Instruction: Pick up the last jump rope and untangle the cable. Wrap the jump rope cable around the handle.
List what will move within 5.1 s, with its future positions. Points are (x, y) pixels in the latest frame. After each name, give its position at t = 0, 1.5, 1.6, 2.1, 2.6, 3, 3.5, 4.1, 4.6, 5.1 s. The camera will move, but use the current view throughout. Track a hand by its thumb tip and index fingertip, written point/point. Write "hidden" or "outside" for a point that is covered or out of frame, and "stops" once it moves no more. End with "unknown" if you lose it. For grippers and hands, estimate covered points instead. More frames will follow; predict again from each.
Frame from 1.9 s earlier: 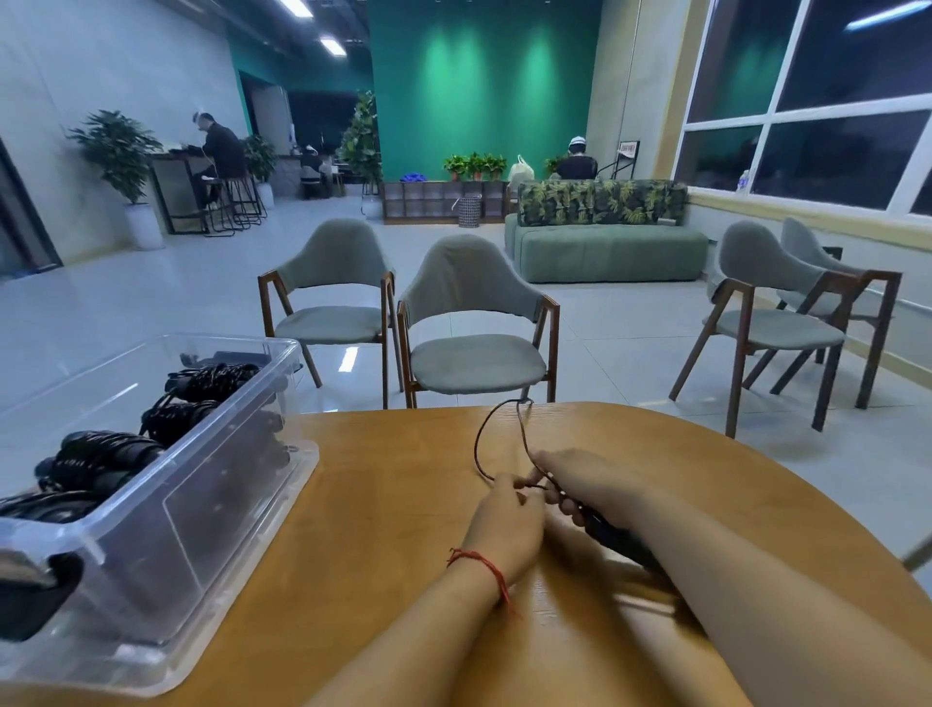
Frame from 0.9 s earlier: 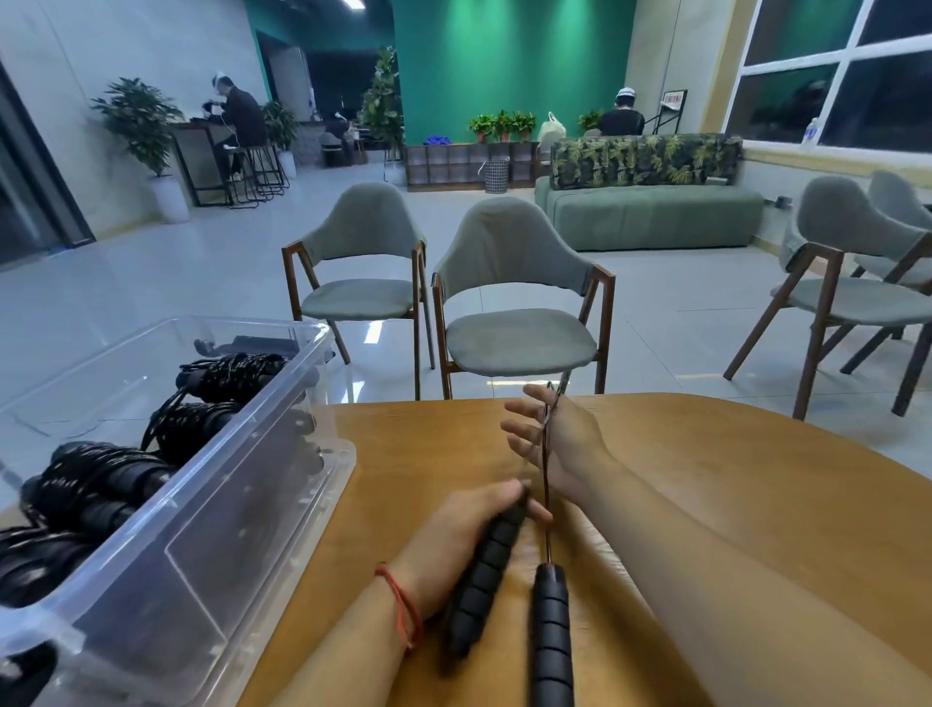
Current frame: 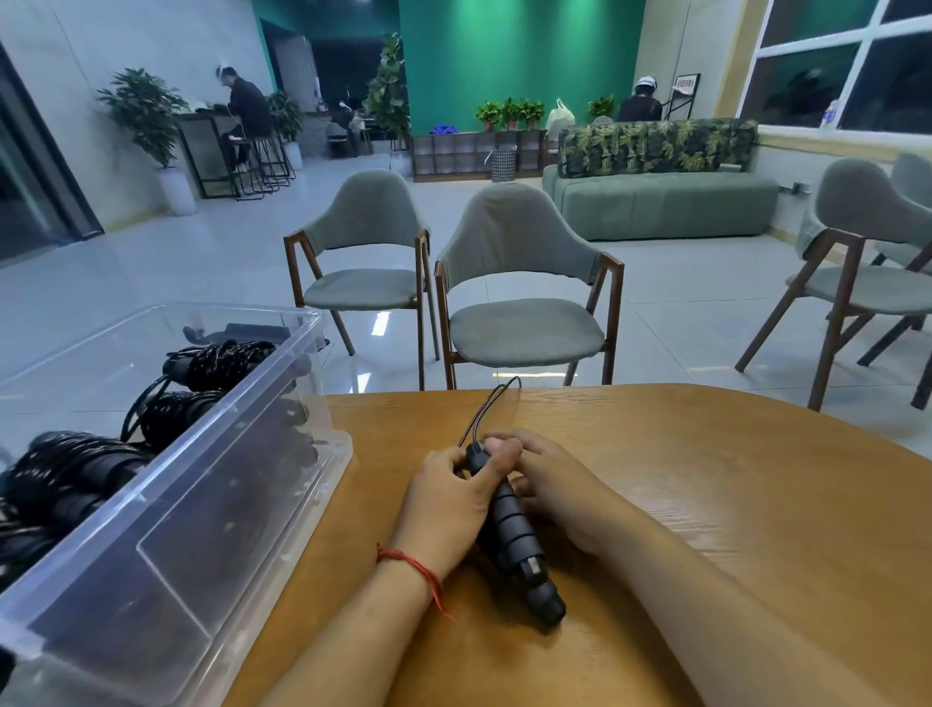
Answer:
black jump rope with foam handles: (510, 532) (499, 487) (502, 493) (499, 456) (482, 468) (444, 449) (410, 461) (383, 450) (428, 431) (546, 498)
left hand: (516, 438)/(494, 478) (479, 442)/(491, 409) (506, 456)/(495, 406) (520, 500)/(478, 407) (494, 487)/(474, 452) (483, 461)/(467, 452) (422, 423)/(441, 425) (398, 408)/(406, 428) (431, 413)/(426, 422) (538, 481)/(549, 480)
right hand: (491, 436)/(479, 439) (508, 424)/(502, 415) (509, 427)/(509, 413) (519, 431)/(512, 405) (522, 428)/(520, 447) (550, 397)/(577, 434) (467, 469)/(470, 505) (550, 449)/(590, 463) (484, 444)/(529, 467) (486, 434)/(531, 456)

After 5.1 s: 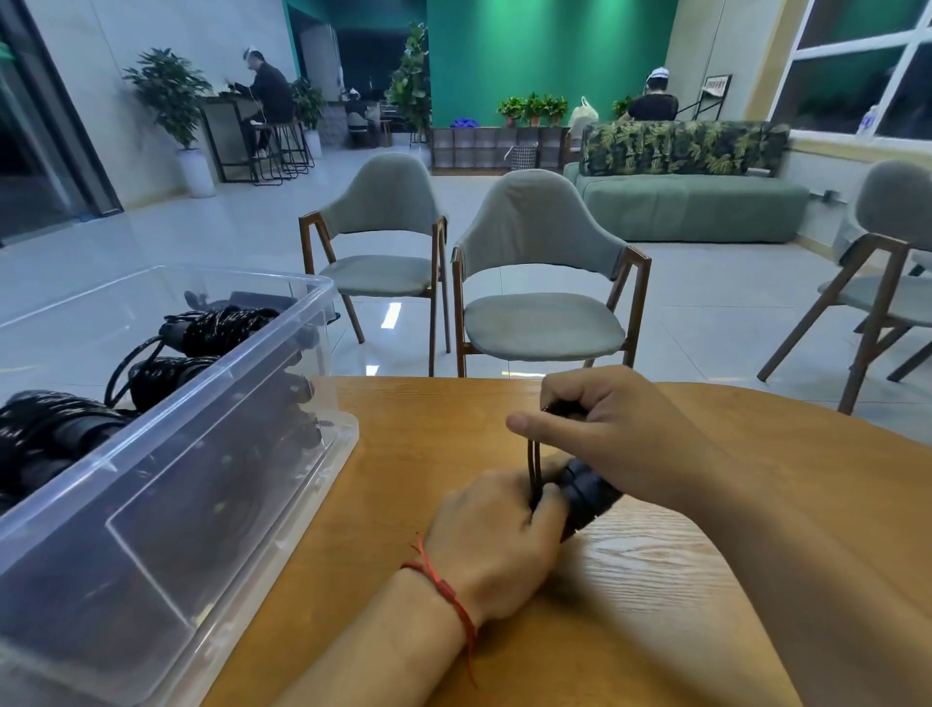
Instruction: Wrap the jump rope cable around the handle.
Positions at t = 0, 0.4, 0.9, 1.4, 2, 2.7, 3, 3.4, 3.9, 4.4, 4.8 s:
black jump rope with foam handles: (575, 499) (567, 512) (513, 468) (446, 440) (423, 441) (447, 435) (446, 421) (471, 419) (453, 448) (424, 440) (468, 415)
left hand: (566, 480)/(575, 480) (542, 498)/(557, 454) (481, 456)/(511, 444) (430, 420)/(469, 422) (408, 420)/(453, 431) (411, 428)/(437, 435) (421, 424)/(438, 406) (476, 419)/(463, 409) (492, 451)/(496, 428) (396, 385)/(445, 427) (477, 414)/(458, 395)
right hand: (512, 422)/(563, 450) (555, 435)/(597, 468) (506, 451)/(504, 455) (493, 466)/(485, 468) (493, 475)/(529, 514) (464, 497)/(510, 527) (456, 475)/(480, 517) (496, 443)/(525, 459) (490, 477)/(470, 453) (511, 442)/(547, 481) (514, 424)/(552, 459)

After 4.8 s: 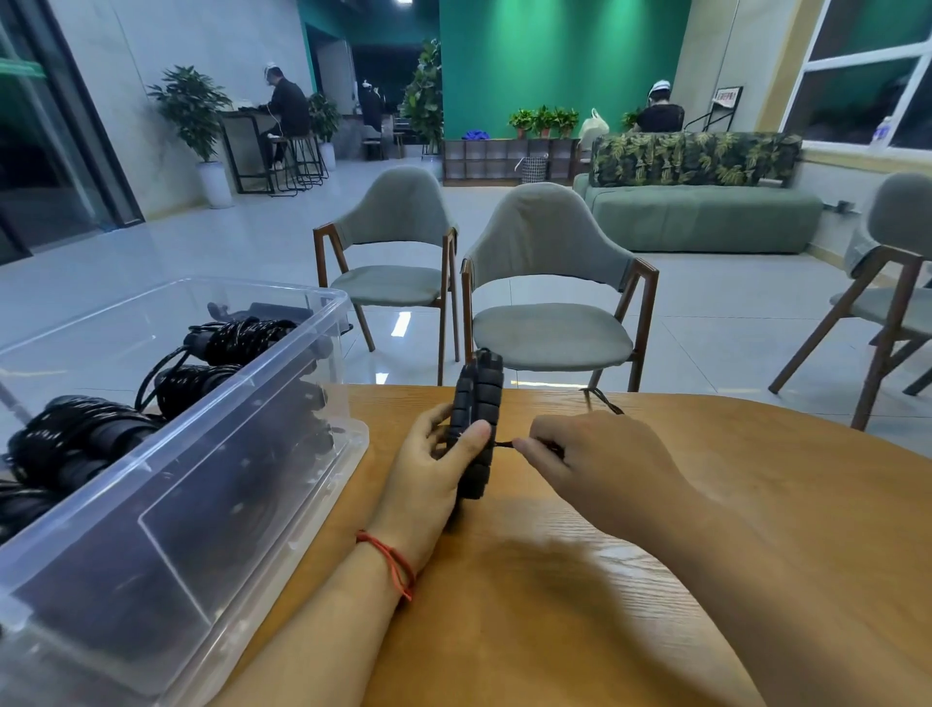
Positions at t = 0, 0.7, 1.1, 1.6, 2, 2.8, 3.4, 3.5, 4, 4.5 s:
black jump rope with foam handles: (475, 423) (507, 452) (557, 517) (603, 534) (570, 496) (402, 416) (472, 423) (483, 422) (561, 512) (572, 512)
left hand: (483, 422)/(466, 404) (531, 476)/(497, 407) (592, 543)/(563, 482) (620, 589)/(579, 457) (585, 542)/(536, 445) (400, 395)/(412, 400) (458, 414)/(469, 423) (486, 430)/(485, 432) (577, 541)/(554, 489) (587, 546)/(556, 455)
right hand: (518, 432)/(556, 466) (522, 429)/(568, 460) (503, 457)/(549, 481) (565, 455)/(608, 484) (541, 478)/(550, 486) (534, 444)/(539, 465) (512, 432)/(518, 445) (513, 428)/(515, 441) (529, 462)/(539, 458) (552, 458)/(555, 473)

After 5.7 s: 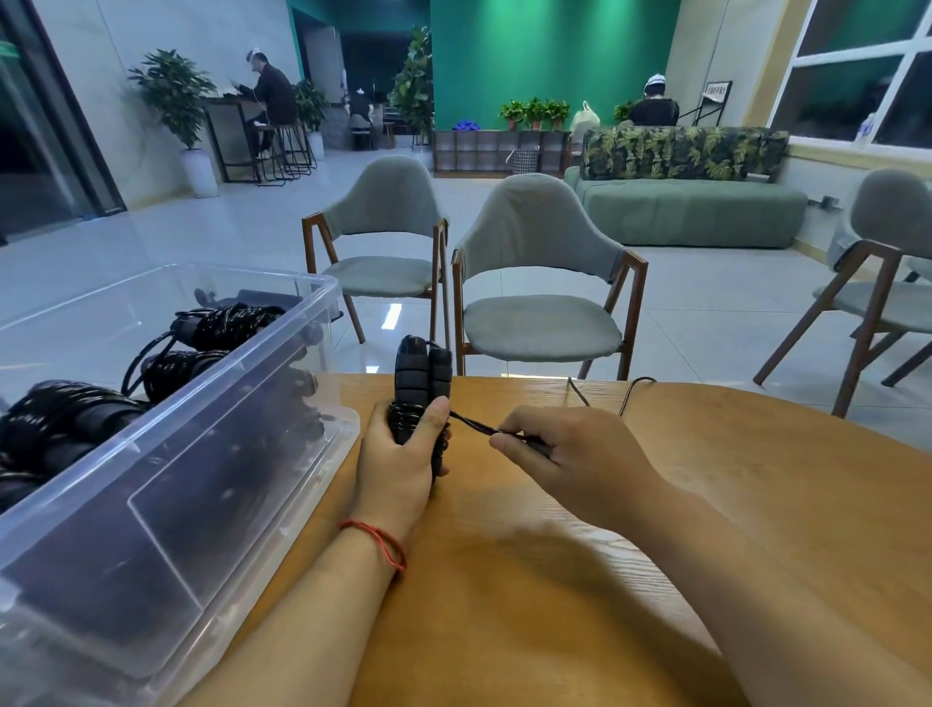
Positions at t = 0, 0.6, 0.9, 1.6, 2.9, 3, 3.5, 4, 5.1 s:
black jump rope with foam handles: (419, 408) (460, 411) (499, 457) (559, 494) (467, 412) (482, 414) (560, 489) (518, 439) (520, 475)
left hand: (440, 397)/(428, 400) (486, 424)/(462, 402) (531, 469)/(516, 439) (576, 530)/(553, 439) (489, 417)/(459, 387) (507, 426)/(474, 386) (573, 522)/(557, 449) (540, 468)/(507, 402) (549, 494)/(537, 441)
right hand: (498, 435)/(502, 444) (505, 400)/(516, 418) (482, 441)/(509, 450) (545, 450)/(561, 449) (500, 412)/(512, 433) (506, 408)/(521, 430) (542, 433)/(563, 423) (543, 432)/(534, 444) (502, 435)/(539, 453)

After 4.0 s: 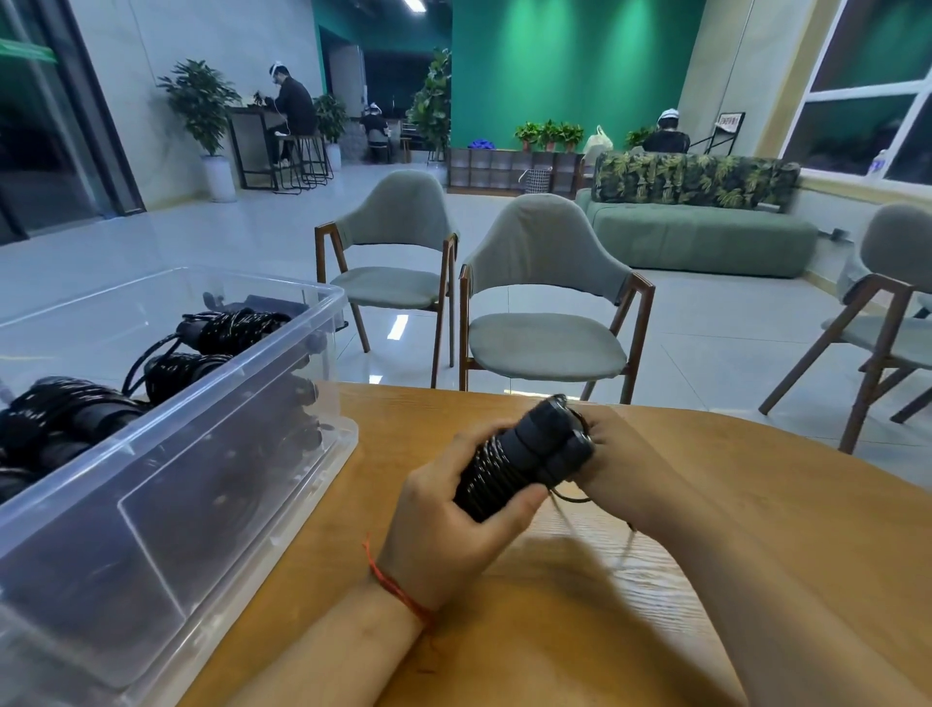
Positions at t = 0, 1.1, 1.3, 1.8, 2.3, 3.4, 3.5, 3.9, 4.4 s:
black jump rope with foam handles: (517, 459) (517, 497) (534, 509) (539, 504) (475, 442) (442, 430) (440, 424) (465, 420) (510, 417)
left hand: (538, 491)/(507, 422) (546, 518)/(536, 463) (565, 542)/(550, 475) (565, 537)/(534, 453) (485, 437)/(480, 412) (441, 413)/(442, 404) (436, 419)/(443, 398) (476, 444)/(454, 381) (491, 471)/(500, 388)
right hand: (543, 454)/(533, 466) (501, 455)/(537, 475) (511, 465)/(549, 477) (519, 443)/(551, 473) (507, 424)/(487, 433) (468, 460)/(465, 420) (470, 462)/(465, 423) (480, 459)/(487, 405) (481, 440)/(520, 387)

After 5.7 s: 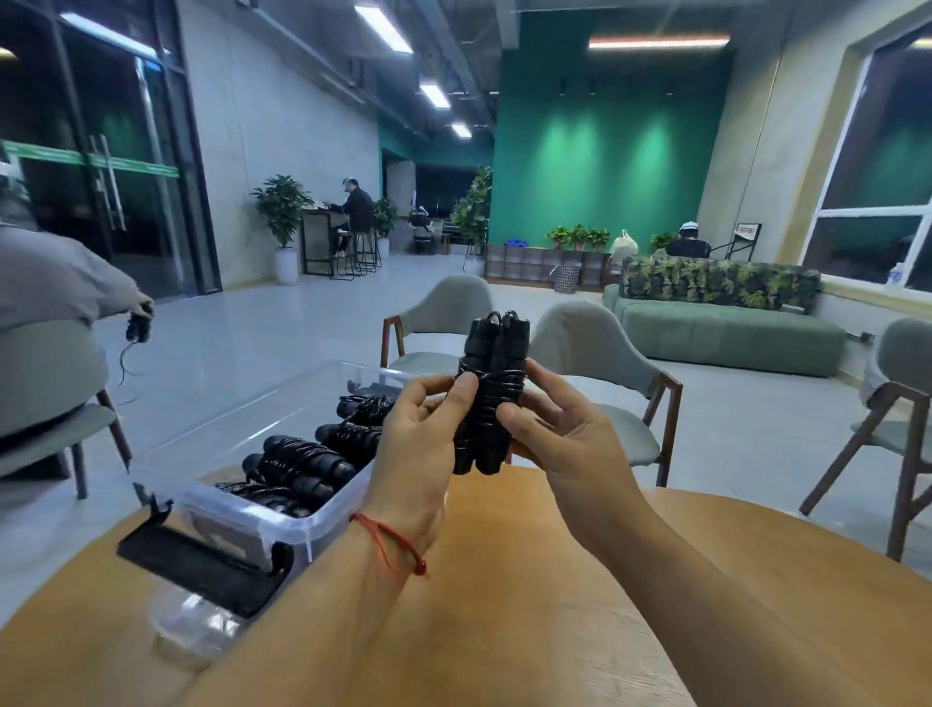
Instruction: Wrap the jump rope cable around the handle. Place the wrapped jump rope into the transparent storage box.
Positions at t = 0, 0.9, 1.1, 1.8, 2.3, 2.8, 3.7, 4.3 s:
black jump rope with foam handles: (491, 391) (327, 391) (317, 406) (325, 444) (325, 438) (331, 437) (331, 437) (492, 392)
transparent plastic storage box: (284, 488) (284, 488) (284, 488) (284, 488) (284, 488) (284, 488) (325, 480) (466, 410)
left hand: (464, 375)/(469, 380) (282, 441)/(303, 440) (271, 422)/(273, 427) (266, 452)/(285, 437) (258, 441)/(281, 428) (252, 415)/(281, 395) (313, 406)/(265, 408) (481, 341)/(425, 314)
right hand: (506, 410)/(514, 361) (326, 391)/(333, 364) (306, 415)/(311, 385) (305, 440)/(313, 427) (324, 421)/(326, 413) (361, 414)/(367, 395) (354, 450)/(370, 463) (505, 424)/(509, 446)

